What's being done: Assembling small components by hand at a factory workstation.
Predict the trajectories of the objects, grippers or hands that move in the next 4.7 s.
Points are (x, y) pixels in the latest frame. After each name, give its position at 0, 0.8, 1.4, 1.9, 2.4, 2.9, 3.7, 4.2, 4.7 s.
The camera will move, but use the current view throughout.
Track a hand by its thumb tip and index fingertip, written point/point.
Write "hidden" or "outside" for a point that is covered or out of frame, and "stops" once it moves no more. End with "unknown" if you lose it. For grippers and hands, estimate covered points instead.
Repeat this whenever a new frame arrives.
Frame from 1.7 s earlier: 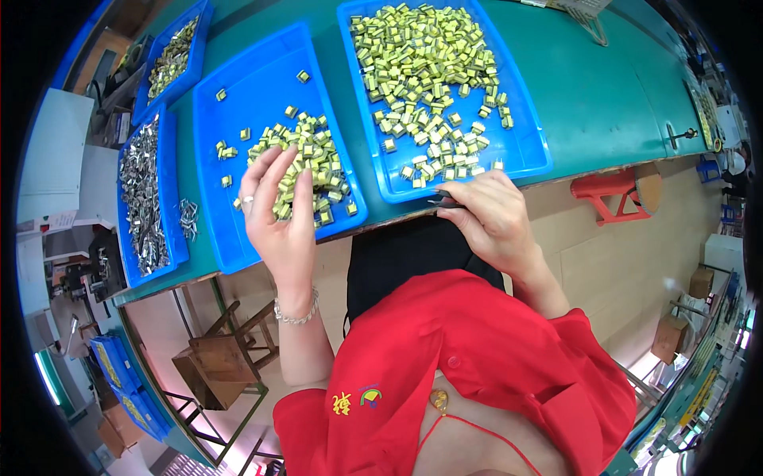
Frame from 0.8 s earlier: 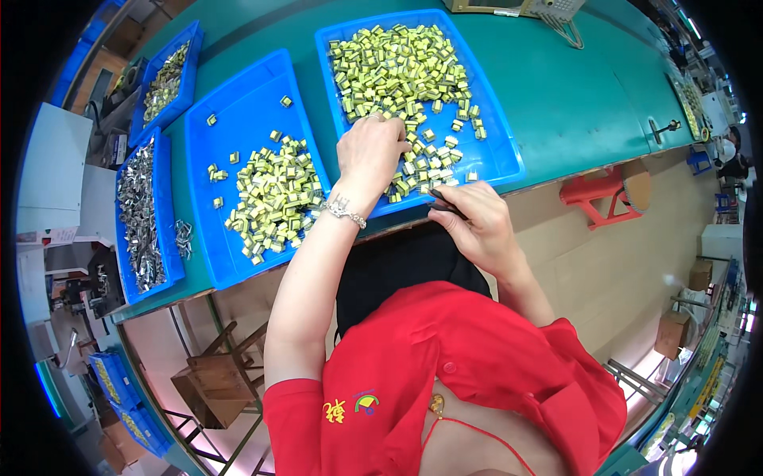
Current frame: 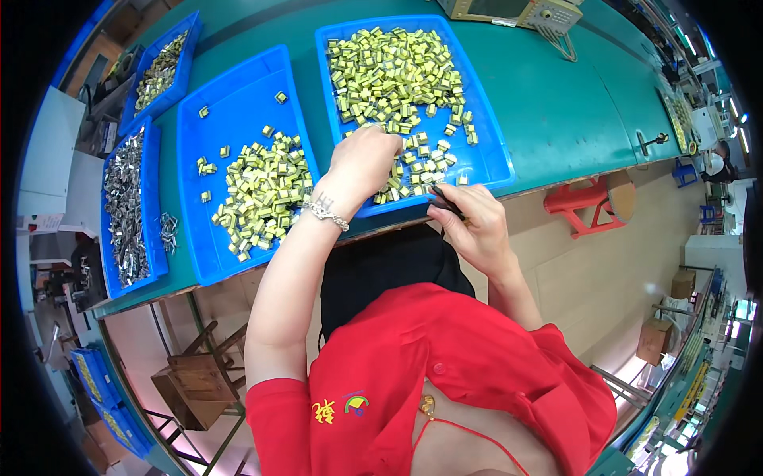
black tweezers with yellow grip: (442, 199) (409, 215) (421, 227) (419, 233) (418, 230) (418, 225) (426, 223) (420, 244) (434, 229)
small yellow transformer: hidden (368, 213) (368, 220) (374, 226) (379, 223) (381, 224) (382, 224) (389, 236) (378, 227)
left hand: (387, 161)/(393, 152) (369, 230)/(363, 199) (375, 232)/(364, 207) (374, 229)/(370, 212) (376, 229)/(371, 212) (380, 231)/(375, 215) (385, 235)/(379, 206) (386, 248)/(382, 206) (380, 240)/(368, 201)
right hand: (431, 212)/(438, 189) (411, 225)/(411, 202) (398, 238)/(396, 215) (384, 232)/(386, 216) (385, 234)/(390, 218) (385, 234)/(390, 225) (396, 225)/(393, 213) (408, 238)/(401, 227) (403, 237)/(398, 227)

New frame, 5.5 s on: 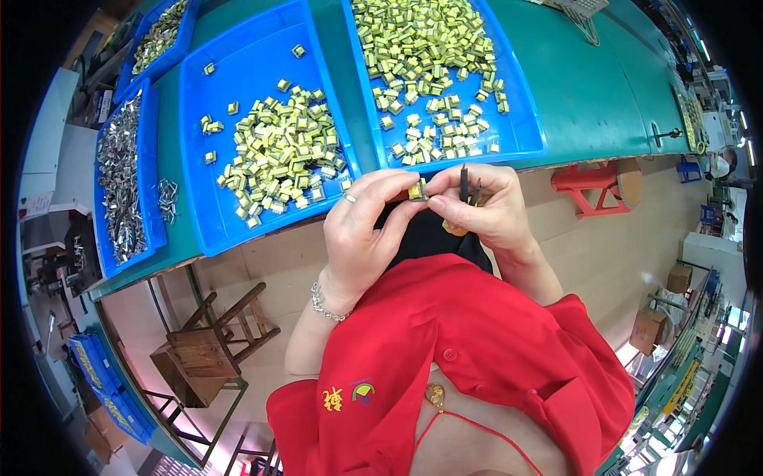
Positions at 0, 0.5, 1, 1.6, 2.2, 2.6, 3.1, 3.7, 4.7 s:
black tweezers with yellow grip: (466, 190) (460, 189) (450, 193) (444, 194) (450, 178) (429, 184) (427, 188) (430, 188) (451, 183)
small yellow transformer: (417, 190) (415, 185) (409, 184) (406, 187) (403, 183) (401, 186) (405, 189) (408, 189) (410, 185)
left hand: (415, 201)/(410, 174) (410, 202)/(400, 180) (405, 198)/(395, 180) (404, 200)/(389, 188) (407, 195)/(393, 170) (405, 203)/(398, 170) (407, 204)/(403, 175) (409, 204)/(408, 176) (408, 187)/(406, 172)
right hand: (434, 203)/(428, 191) (426, 200)/(419, 168) (416, 197)/(415, 172) (412, 201)/(412, 179) (420, 190)/(415, 163) (435, 197)/(432, 170) (431, 199)/(429, 178) (435, 199)/(437, 181) (421, 190)/(419, 176)

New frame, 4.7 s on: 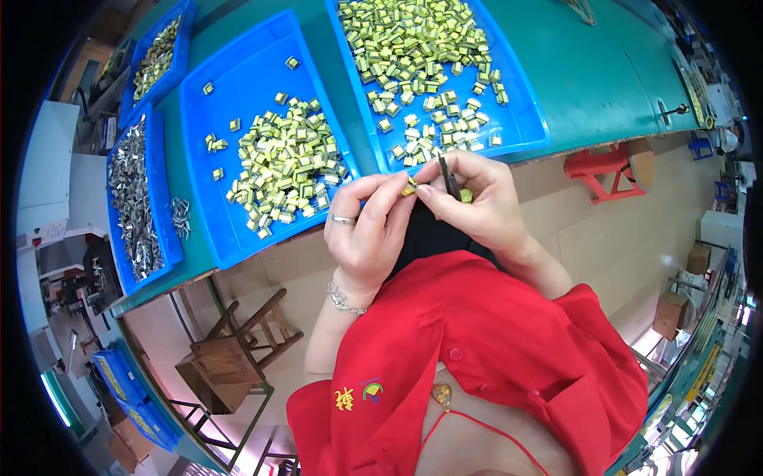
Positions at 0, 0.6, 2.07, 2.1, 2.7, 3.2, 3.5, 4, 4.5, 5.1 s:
black tweezers with yellow grip: (451, 182) (455, 182) (419, 187) (419, 188) (509, 136) (572, 78) (546, 90) (544, 81) (551, 69) (558, 65)
small yellow transformer: (409, 187) (415, 188) (392, 187) (392, 188) (370, 185) (381, 166) (378, 163) (379, 166) (384, 164) (394, 167)
left hand: (408, 190)/(402, 175) (405, 190)/(407, 174) (397, 204)/(387, 168) (398, 204)/(388, 169) (376, 195)/(365, 167) (382, 176)/(376, 149) (383, 172)/(375, 146) (380, 173)/(376, 147) (388, 172)/(380, 147) (392, 178)/(388, 153)
right hand: (420, 192)/(417, 177) (423, 190)/(422, 181) (426, 199)/(418, 173) (426, 199)/(418, 174) (506, 135)/(490, 114) (564, 79)/(574, 62) (546, 96)/(560, 77) (551, 85)/(559, 73) (546, 81)/(553, 73) (548, 69)/(551, 64)

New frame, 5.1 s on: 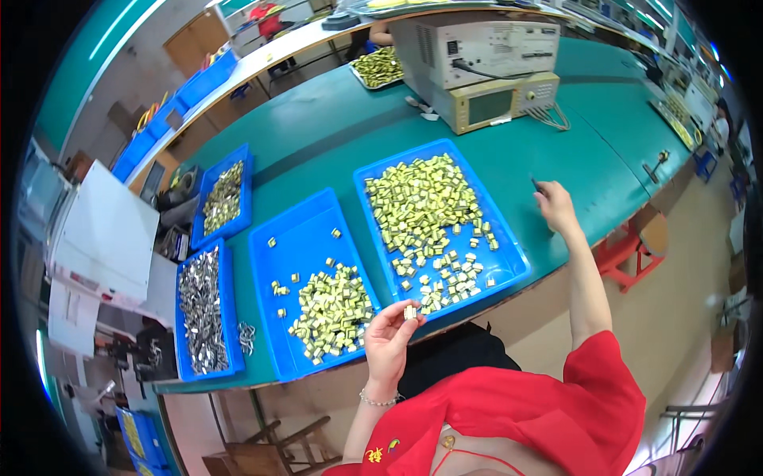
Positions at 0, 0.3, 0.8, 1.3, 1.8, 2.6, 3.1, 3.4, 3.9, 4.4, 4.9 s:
black tweezers with yellow grip: (539, 188) (523, 214) (419, 319) (419, 316) (423, 319) (431, 320) (464, 298) (479, 289) (473, 293) (413, 331) (419, 329)
small yellow transformer: (410, 312) (390, 304) (396, 324) (400, 324) (410, 324) (415, 322) (361, 303) hidden hidden hidden hidden
small yellow transformer: hidden hidden hidden hidden hidden hidden hidden hidden (401, 294) (391, 334) (399, 330)
left hand: (409, 319)/(405, 302) (394, 313)/(385, 292) (400, 333)/(391, 312) (407, 334)/(397, 313) (412, 333)/(406, 313) (419, 333)/(412, 311) (379, 296)/(375, 280) (427, 282)/(417, 277) (390, 295)/(404, 279) (394, 346)/(388, 316) (413, 343)/(399, 317)
right hand: (531, 195)/(534, 190) (517, 213)/(506, 202) (426, 327)/(418, 310) (428, 324)/(422, 307) (428, 328)/(423, 312) (436, 327)/(432, 313) (455, 311)/(454, 290) (469, 301)/(470, 281) (463, 306)/(463, 285) (420, 339)/(417, 324) (425, 338)/(425, 323)

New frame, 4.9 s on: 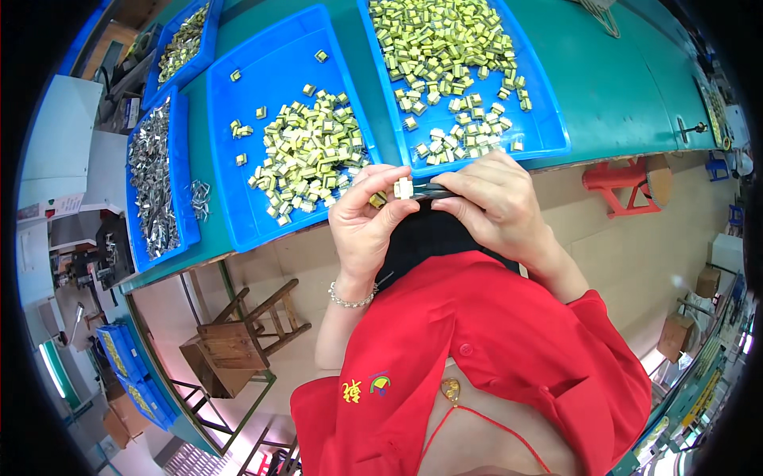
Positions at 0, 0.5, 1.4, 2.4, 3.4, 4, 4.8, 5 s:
black tweezers with yellow grip: (432, 190) (438, 194) (505, 164) (421, 202) (431, 200) (431, 202) (511, 168) (508, 167)
small yellow transformer: (410, 123) (410, 123) hidden (383, 199) (401, 198) (410, 202) hidden hidden
left hand: (420, 208)/(405, 169) (426, 215)/(413, 175) (420, 128)/(419, 128) (375, 217)/(374, 183) (402, 215)/(392, 182) (410, 220)/(404, 189) (432, 138)/(434, 134) (431, 110)/(437, 101)
right hand: (438, 204)/(442, 184) (443, 207)/(444, 184) (491, 175)/(495, 148) (427, 217)/(426, 195) (435, 213)/(438, 193) (438, 215)/(436, 189) (494, 178)/(502, 151) (493, 178)/(500, 151)

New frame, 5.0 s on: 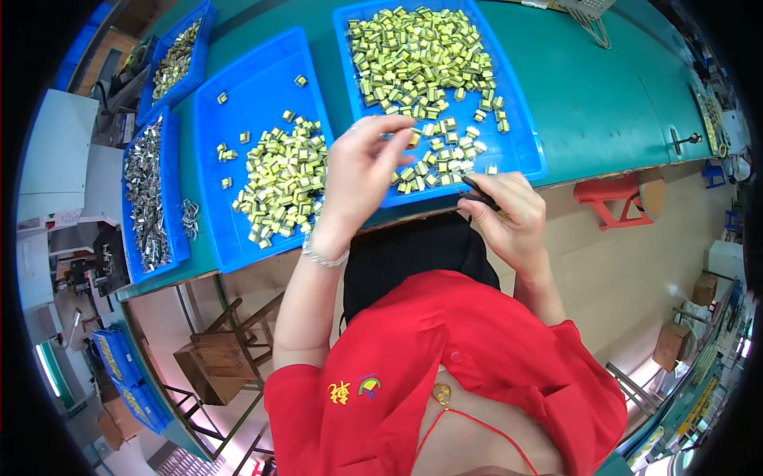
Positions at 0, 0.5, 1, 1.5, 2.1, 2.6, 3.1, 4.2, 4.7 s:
black tweezers with yellow grip: (478, 194) (414, 211) (397, 222) (400, 220) (401, 223) (462, 194) (479, 193) (408, 208) (471, 180)
small yellow transformer: (411, 138) (360, 211) (374, 223) (377, 218) (380, 221) hidden hidden hidden hidden
small yellow transformer: hidden hidden hidden hidden hidden hidden hidden (354, 217) outside
left hand: (400, 138)/(408, 128) (363, 223)/(350, 186) (377, 235)/(370, 205) (379, 227)/(357, 187) (384, 229)/(364, 190) (383, 175)/(387, 164) (398, 159)/(402, 152) (331, 218)/(348, 194) outside
right hand: (463, 204)/(470, 178) (415, 223)/(416, 201) (402, 235)/(399, 213) (405, 232)/(404, 212) (407, 235)/(406, 215) (448, 205)/(453, 179) (467, 202)/(473, 177) (412, 220)/(409, 196) (457, 189)/(465, 174)

